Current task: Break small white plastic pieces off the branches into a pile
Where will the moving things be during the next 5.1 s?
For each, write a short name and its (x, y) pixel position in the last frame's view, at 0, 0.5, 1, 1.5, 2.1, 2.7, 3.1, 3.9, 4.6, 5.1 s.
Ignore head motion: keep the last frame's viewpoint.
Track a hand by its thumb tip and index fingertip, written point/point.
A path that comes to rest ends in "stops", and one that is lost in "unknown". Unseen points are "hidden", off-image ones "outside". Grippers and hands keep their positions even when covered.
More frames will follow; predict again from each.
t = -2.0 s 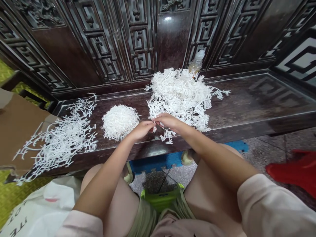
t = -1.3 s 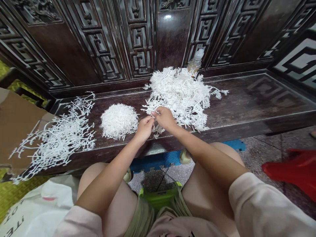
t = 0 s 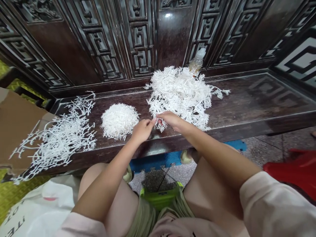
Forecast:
white plastic branch cluster: (159, 124) (159, 123) (168, 118) (158, 125) (157, 124) (153, 123) (154, 126) (151, 128) (149, 128) (155, 127)
left hand: (154, 118)/(154, 126) (156, 120)/(154, 127) (141, 116)/(143, 123) (130, 114)/(128, 112) (155, 124)/(155, 120) (148, 119)/(148, 121) (148, 114)/(149, 119) (146, 116)/(147, 116) (143, 115)/(143, 116) (140, 115)/(142, 114)
right hand: (156, 116)/(158, 122) (155, 114)/(158, 118) (168, 108)/(167, 111) (153, 119)/(152, 121) (155, 116)/(153, 118) (152, 120)/(154, 122) (152, 120)/(153, 125) (150, 118)/(151, 124) (149, 123)/(148, 123) (151, 117)/(152, 121)

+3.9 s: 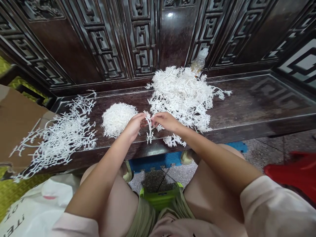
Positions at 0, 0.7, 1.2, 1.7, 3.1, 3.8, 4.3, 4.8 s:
white plastic branch cluster: (152, 127) (150, 127) (157, 127) (160, 123) (158, 123) (157, 122) (155, 123) (157, 125)
left hand: (148, 115)/(149, 116) (144, 114)/(144, 116) (141, 115)/(143, 114) (154, 121)/(154, 124) (155, 119)/(152, 124) (157, 120)/(153, 122) (149, 117)/(150, 116) (155, 118)/(152, 122)
right hand: (152, 118)/(152, 124) (150, 123)/(150, 122) (153, 116)/(153, 120) (162, 104)/(159, 110) (157, 115)/(158, 120) (155, 121)/(164, 123) (154, 119)/(156, 122) (153, 122)/(154, 125)

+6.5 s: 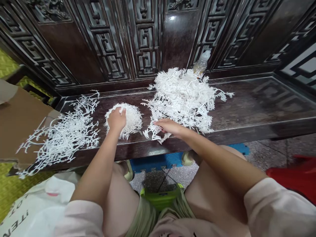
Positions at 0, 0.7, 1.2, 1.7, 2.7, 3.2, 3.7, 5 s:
white plastic branch cluster: (155, 128) (158, 123) (156, 121) (158, 123) (154, 122) (152, 122) (161, 122) (159, 120)
left hand: (124, 109)/(121, 109) (159, 123)/(154, 124) (149, 114)/(148, 122) (157, 121)/(154, 120) (143, 113)/(145, 122) (137, 113)/(143, 119) unknown
right hand: (154, 122)/(160, 128) (157, 117)/(162, 123) (158, 117)/(161, 119) (157, 118)/(159, 121) (156, 121)/(161, 124) (153, 119)/(157, 123) (163, 117)/(166, 119) (159, 114)/(161, 118)

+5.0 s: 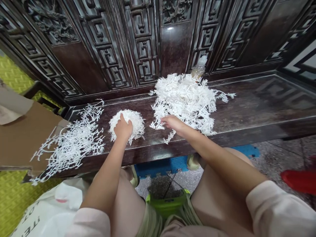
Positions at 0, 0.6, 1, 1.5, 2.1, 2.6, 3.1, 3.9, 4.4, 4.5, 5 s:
white plastic branch cluster: (160, 125) (162, 126) (162, 131) (163, 129) (168, 121) (168, 126) (166, 128) (164, 124) (154, 127) (154, 127) (179, 125)
left hand: (130, 120)/(122, 113) (159, 125)/(157, 127) (158, 129)/(159, 134) (160, 130)/(159, 137) (137, 123)/(138, 126) (148, 120)/(146, 121) (123, 121)/(120, 116) (156, 122)/(158, 123) (144, 122)/(144, 121) (143, 122)/(144, 122) (111, 116)/(115, 117)
right hand: (160, 119)/(162, 123) (159, 117)/(167, 122) (155, 123)/(166, 125) (158, 118)/(165, 123) (166, 111)/(172, 117) (162, 115)/(169, 122) (161, 117)/(167, 124) (161, 114)/(165, 121) unknown

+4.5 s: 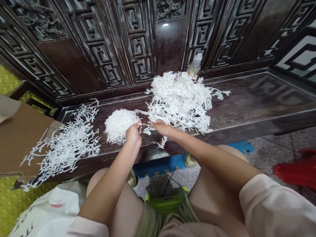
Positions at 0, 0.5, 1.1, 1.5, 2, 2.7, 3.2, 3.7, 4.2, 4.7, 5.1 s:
white plastic branch cluster: (151, 126) (176, 124) (161, 127) (159, 127) (157, 125) (156, 127) (155, 125) (156, 126) (156, 115) (156, 126) (155, 126)
left hand: (140, 122)/(141, 121) (106, 117)/(111, 117) (133, 118)/(133, 115) (124, 120)/(121, 117) (155, 123)/(152, 132) (151, 127)/(153, 130) (152, 125)/(152, 126) (151, 122)/(150, 130) (150, 121)/(147, 130) (121, 121)/(122, 122) (149, 122)/(146, 130)
right hand: (150, 121)/(153, 126) (167, 112)/(170, 116) (159, 120)/(159, 123) (154, 122)/(154, 126) (155, 121)/(158, 124) (153, 124)/(154, 127) (155, 121)/(156, 124) (153, 121)/(157, 126) (158, 116)/(162, 122) (153, 122)/(156, 127) (153, 123)/(155, 127)

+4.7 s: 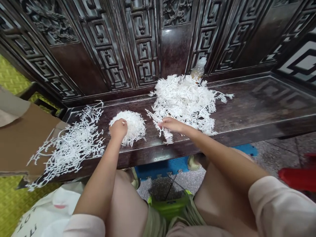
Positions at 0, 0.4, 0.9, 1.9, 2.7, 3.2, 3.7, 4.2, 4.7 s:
left hand: (126, 122)/(127, 123) (155, 124)/(151, 131) (153, 123)/(153, 131) (162, 128)/(161, 123) (153, 122)/(153, 121) (158, 124)/(155, 124) (159, 126)/(158, 126) (156, 122)/(156, 126) (153, 119)/(153, 129)
right hand: (158, 123)/(161, 129) (158, 124)/(160, 129) (158, 126)/(162, 130) (161, 130)/(163, 134) (159, 125)/(158, 129) (157, 127)/(160, 130) (158, 127)/(163, 132) (157, 123)/(158, 126) (157, 122)/(161, 127)

